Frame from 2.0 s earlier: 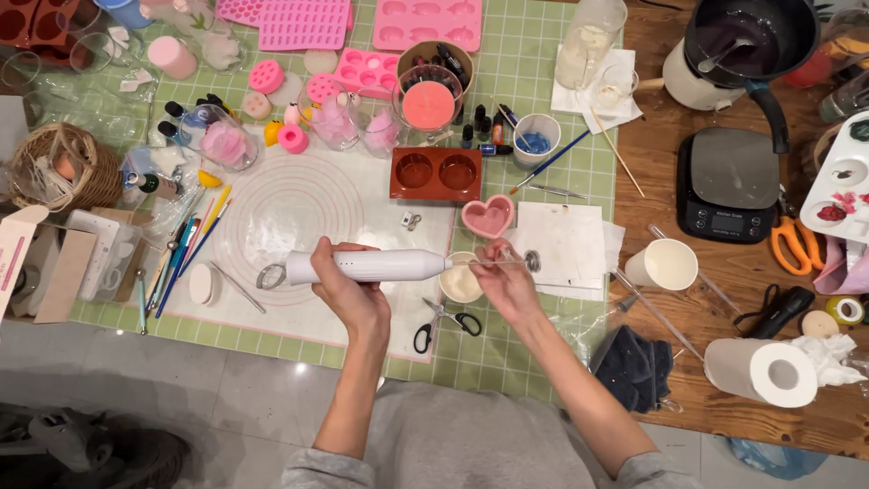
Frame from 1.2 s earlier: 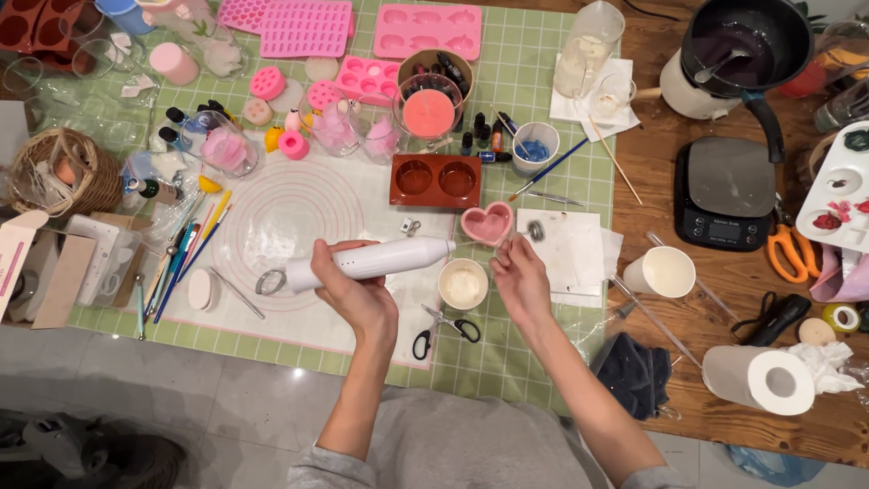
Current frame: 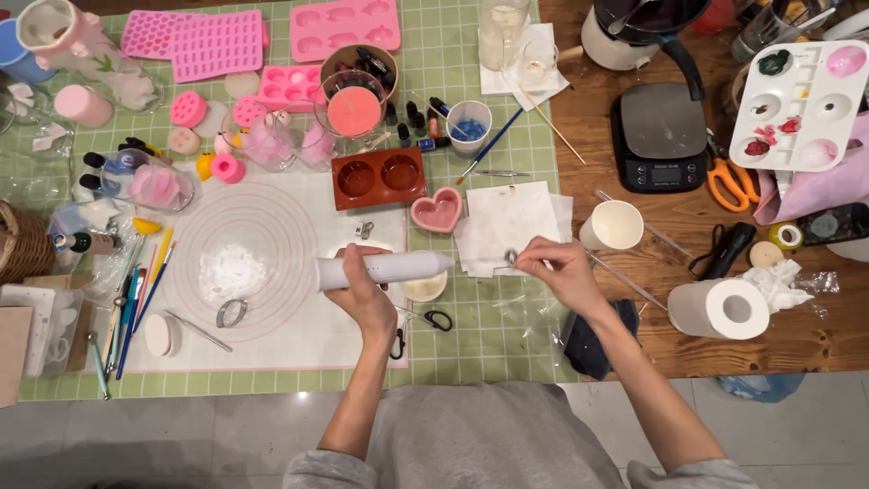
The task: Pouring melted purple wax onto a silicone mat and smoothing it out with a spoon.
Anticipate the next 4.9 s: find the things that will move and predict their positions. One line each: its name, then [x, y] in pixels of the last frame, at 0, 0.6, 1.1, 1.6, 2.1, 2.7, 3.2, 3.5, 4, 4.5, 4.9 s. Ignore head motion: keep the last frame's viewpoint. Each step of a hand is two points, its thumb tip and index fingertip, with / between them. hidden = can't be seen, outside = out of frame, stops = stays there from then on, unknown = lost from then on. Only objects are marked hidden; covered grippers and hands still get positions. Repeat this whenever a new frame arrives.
white handheld electric frother: [390, 268] [388, 266] [383, 273] [374, 265] [376, 256] [387, 272] [404, 273] [406, 266] [414, 255] stops
left hand: [351, 247]/[376, 261] [346, 244]/[372, 261] [341, 244]/[365, 261] [321, 243]/[350, 252] [320, 242]/[352, 249] [345, 243]/[369, 257] [390, 253]/[402, 260] [386, 246]/[399, 254] [402, 234]/[406, 243] [386, 230]/[402, 245] [378, 232]/[398, 249]
right hand: [519, 266]/[516, 265] [528, 266]/[522, 265] [530, 247]/[525, 248] [519, 271]/[516, 273] [522, 273]/[518, 274] [534, 220]/[532, 228] [525, 243]/[527, 251] [568, 249]/[564, 251] [557, 255]/[553, 260] [549, 260]/[545, 264] [550, 258]/[546, 263]

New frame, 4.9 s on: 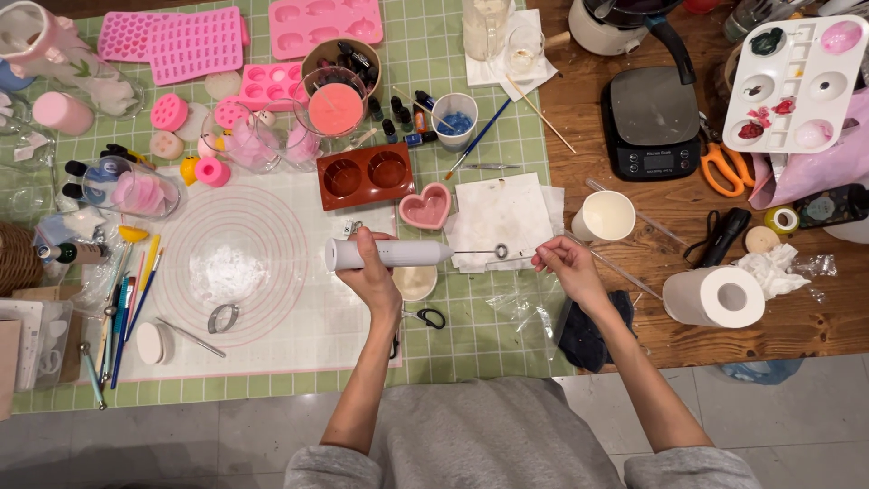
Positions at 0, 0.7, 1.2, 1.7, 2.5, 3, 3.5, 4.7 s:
white handheld electric frother: [396, 253] [394, 252] [409, 243] [429, 230] [420, 228] [411, 237] [442, 243] [433, 235]
dark gray cloth: [588, 333] [588, 333] [588, 333] [588, 333] [588, 333] [631, 328] [623, 326] [640, 329]
left hand: [363, 231]/[385, 247] [338, 234]/[374, 242] [348, 217]/[387, 230] [367, 198]/[407, 212] [364, 195]/[400, 212] [355, 205]/[387, 222] [400, 212]/[426, 227] [374, 214]/[406, 220]
right hand: [542, 249]/[539, 255] [539, 257]/[530, 248] [749, 244]/[758, 235] [736, 274]/[770, 278] [715, 290]/[707, 270] [627, 334]/[645, 317] [628, 284]/[630, 265] [582, 228]/[580, 222]

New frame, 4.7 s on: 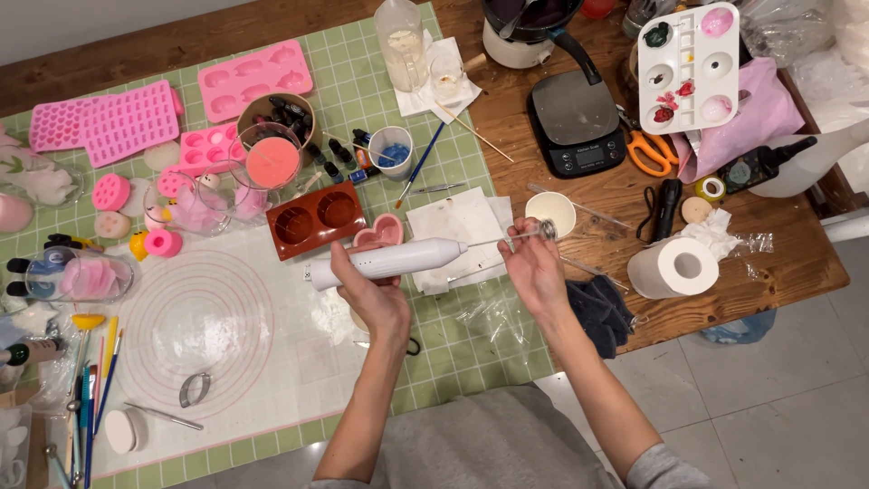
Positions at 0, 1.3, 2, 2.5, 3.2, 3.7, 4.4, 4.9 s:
white handheld electric frother: [391, 261] [378, 263] [364, 266] [366, 270] [365, 270] [402, 302] [420, 306] [364, 270]
left hand: [331, 250]/[364, 251] [316, 251]/[348, 254] [307, 263]/[343, 261] [302, 268]/[342, 262] [314, 244]/[341, 251] [411, 293]/[401, 280] [443, 303]/[425, 287] [308, 267]/[336, 267]
right hand: [531, 231]/[528, 226] [506, 223]/[510, 216] [491, 253]/[492, 251] [502, 236]/[485, 216] [507, 256]/[505, 257] [482, 252]/[483, 249] [480, 269]/[480, 271] [491, 255]/[481, 255]

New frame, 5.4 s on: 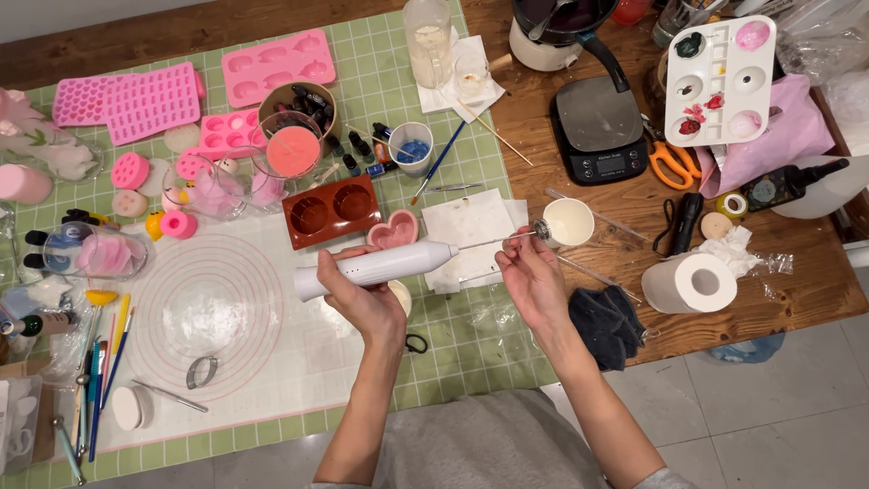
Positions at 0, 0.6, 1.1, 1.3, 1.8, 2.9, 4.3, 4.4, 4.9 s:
left hand: [319, 258]/[358, 256] [329, 256]/[364, 254] [328, 257]/[364, 258] [332, 256]/[365, 258] [332, 262]/[362, 265] [339, 271]/[364, 271] [329, 261]/[359, 259] [315, 259]/[344, 261] [341, 242]/[367, 255]
right hand: [524, 238]/[520, 233] [505, 243]/[501, 242] [495, 248]/[488, 243] [497, 246]/[490, 245] [517, 241]/[507, 233] [515, 239]/[510, 241] [528, 257]/[524, 253] [599, 249]/[596, 243] [702, 260]/[714, 253]

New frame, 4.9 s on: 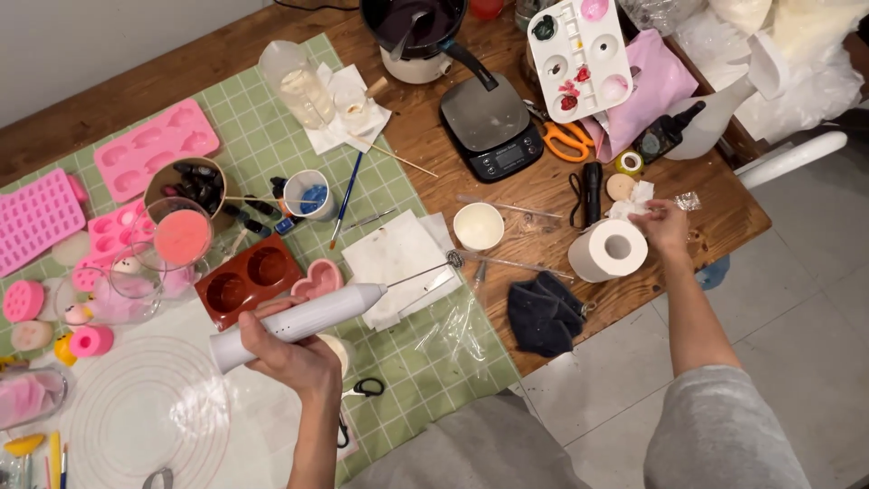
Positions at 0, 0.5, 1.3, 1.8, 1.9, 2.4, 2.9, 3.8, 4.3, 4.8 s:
white handheld electric frother: [306, 319] [294, 312] [268, 330] [267, 331] [268, 329] [250, 333] [255, 314] [253, 330] [238, 349] [258, 388]
black saucepan with a spoon: [413, 22] [413, 22] [413, 22] [413, 22] [413, 22] [413, 22] [413, 22] outside [416, 7] [422, 119]
crumpled white tissue: [633, 204] [634, 208] [635, 207] [635, 210] [635, 216] [645, 211] [652, 198] stops
left hand: [243, 317]/[280, 320] [235, 308]/[266, 307] [206, 329]/[250, 332] [205, 330]/[243, 331] [205, 329]/[239, 328] [188, 335]/[227, 335] [197, 313]/[228, 314] [196, 338]/[230, 331] [179, 359]/[216, 349] [212, 417]/[232, 397]
right hand: [628, 216]/[638, 206] [634, 222]/[642, 214] [641, 226]/[640, 218] [637, 227]/[664, 204] [646, 220]/[665, 203] [653, 226]/[658, 223] [657, 172]/[665, 156] [485, 88]/[479, 93] [500, 116]/[495, 116] [533, 198]/[526, 200]

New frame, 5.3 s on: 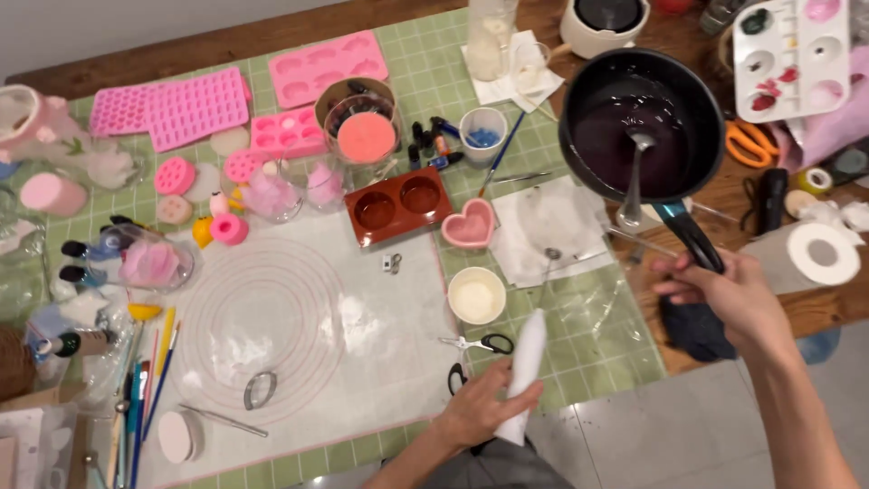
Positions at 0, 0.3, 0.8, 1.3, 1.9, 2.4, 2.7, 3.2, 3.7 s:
white handheld electric frother: [524, 369] [570, 375] [550, 373] [506, 324] [497, 307] [492, 302] [492, 302] [490, 302] [538, 326]
black saucepan with a spoon: [641, 128] [738, 161] [691, 224] [693, 225] [707, 232] [706, 237] [702, 234] [683, 248] [684, 248]
left hand: [524, 401]/[534, 381] [549, 399]/[579, 393] [552, 408]/[563, 390] [511, 333]/[503, 305] [474, 306]/[483, 285] [474, 301]/[480, 280] [468, 301]/[475, 280] [468, 300]/[476, 279] [541, 351]/[545, 322]
right hand: [685, 266]/[681, 268] [788, 320]/[784, 317] [777, 315]/[776, 313] [772, 303]/[767, 297] [785, 300]/[784, 293] [782, 299]/[781, 296] [787, 298]/[781, 290] [758, 299]/[762, 302] [740, 302]/[745, 300]

